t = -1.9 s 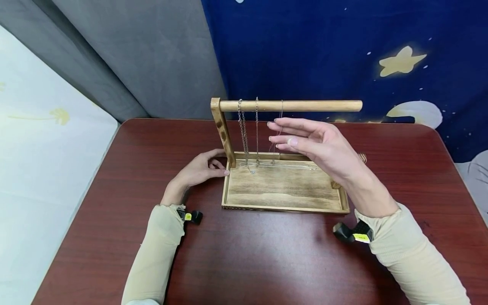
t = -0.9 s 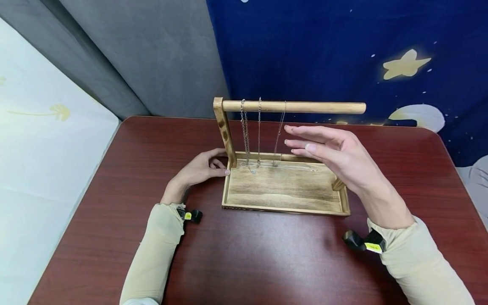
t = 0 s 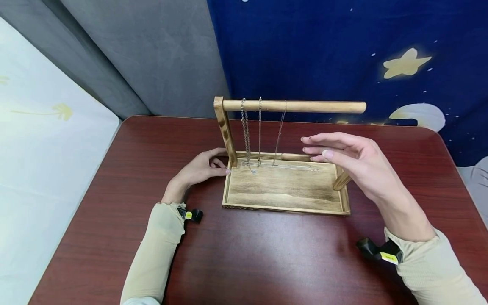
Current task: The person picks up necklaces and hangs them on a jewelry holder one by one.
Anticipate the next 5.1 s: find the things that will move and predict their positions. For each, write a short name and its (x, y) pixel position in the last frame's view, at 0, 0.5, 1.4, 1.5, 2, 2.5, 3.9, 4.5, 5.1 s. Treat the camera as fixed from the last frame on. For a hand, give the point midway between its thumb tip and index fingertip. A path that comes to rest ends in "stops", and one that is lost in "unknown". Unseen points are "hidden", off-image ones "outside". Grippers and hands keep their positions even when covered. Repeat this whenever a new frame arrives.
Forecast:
right hand: (313, 146) (318, 155) (313, 174) (312, 176) (307, 176) (304, 176) (296, 173) (299, 171) (290, 170)

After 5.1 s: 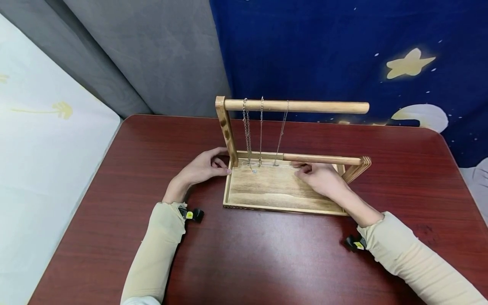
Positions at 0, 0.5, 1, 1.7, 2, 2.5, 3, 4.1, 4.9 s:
light silver snake-chain necklace: (290, 167) (290, 167) (290, 167) (289, 170) (290, 172) (289, 174) (290, 174) (291, 178) (293, 183)
right hand: (292, 170) (290, 173) (290, 176) (291, 176) (291, 176) (289, 176) (290, 174) (293, 179) (295, 189)

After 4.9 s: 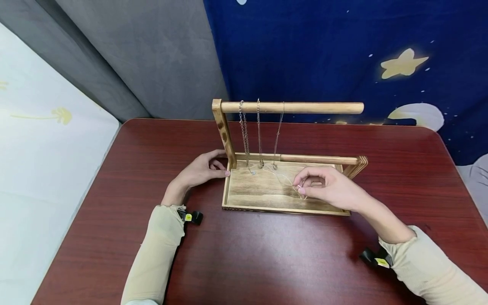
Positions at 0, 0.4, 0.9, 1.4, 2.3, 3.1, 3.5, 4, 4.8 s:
light silver snake-chain necklace: (290, 184) (293, 189) (296, 191) (301, 194) (323, 196) (340, 191) (352, 185) (362, 179) (382, 169)
right hand: (293, 189) (296, 188) (300, 186) (306, 186) (336, 185) (355, 174) (369, 167) (383, 161) (408, 148)

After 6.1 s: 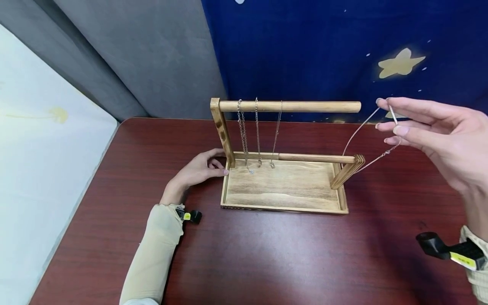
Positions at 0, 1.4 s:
light silver snake-chain necklace: (370, 140) (332, 127)
right hand: (391, 115) (351, 98)

